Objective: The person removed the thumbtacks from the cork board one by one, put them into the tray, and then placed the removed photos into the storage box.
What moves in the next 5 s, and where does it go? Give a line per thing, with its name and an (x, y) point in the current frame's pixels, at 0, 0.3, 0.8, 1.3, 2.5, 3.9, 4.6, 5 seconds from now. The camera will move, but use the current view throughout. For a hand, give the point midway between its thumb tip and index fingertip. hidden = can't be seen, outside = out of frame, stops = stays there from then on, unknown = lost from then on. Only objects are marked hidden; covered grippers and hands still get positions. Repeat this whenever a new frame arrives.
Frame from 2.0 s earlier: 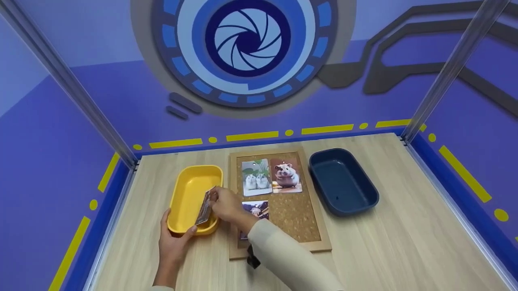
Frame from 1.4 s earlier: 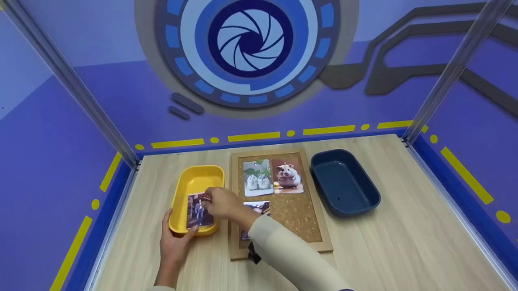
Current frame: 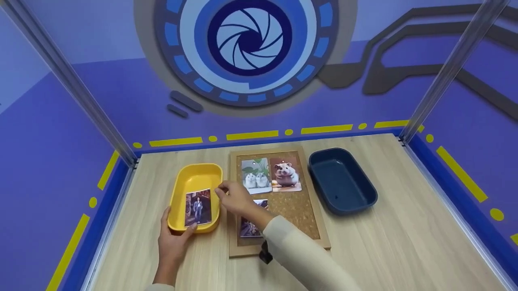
left hand: (185, 216) (185, 217) (185, 217) (185, 218) (184, 216) (253, 221) stops
right hand: (219, 193) (233, 195) (257, 202) (266, 213) stops

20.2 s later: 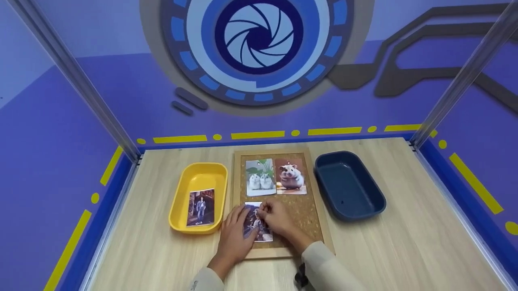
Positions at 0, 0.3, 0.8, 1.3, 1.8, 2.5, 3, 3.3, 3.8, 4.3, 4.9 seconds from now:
small silver thumbtack: (258, 209) (261, 210) (269, 212) (283, 210) (295, 201) (323, 195) (336, 194) (341, 193) hidden hidden hidden
right hand: (263, 214) (264, 216) (273, 217) (287, 216) (298, 207) (326, 199) (339, 197) (344, 196) (347, 196) (348, 199) (348, 201)

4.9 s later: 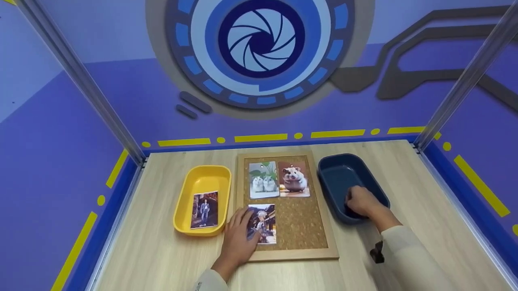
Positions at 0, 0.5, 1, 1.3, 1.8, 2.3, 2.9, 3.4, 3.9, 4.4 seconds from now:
right hand: (352, 204) (351, 203) (347, 196) (341, 189) (328, 195) unknown

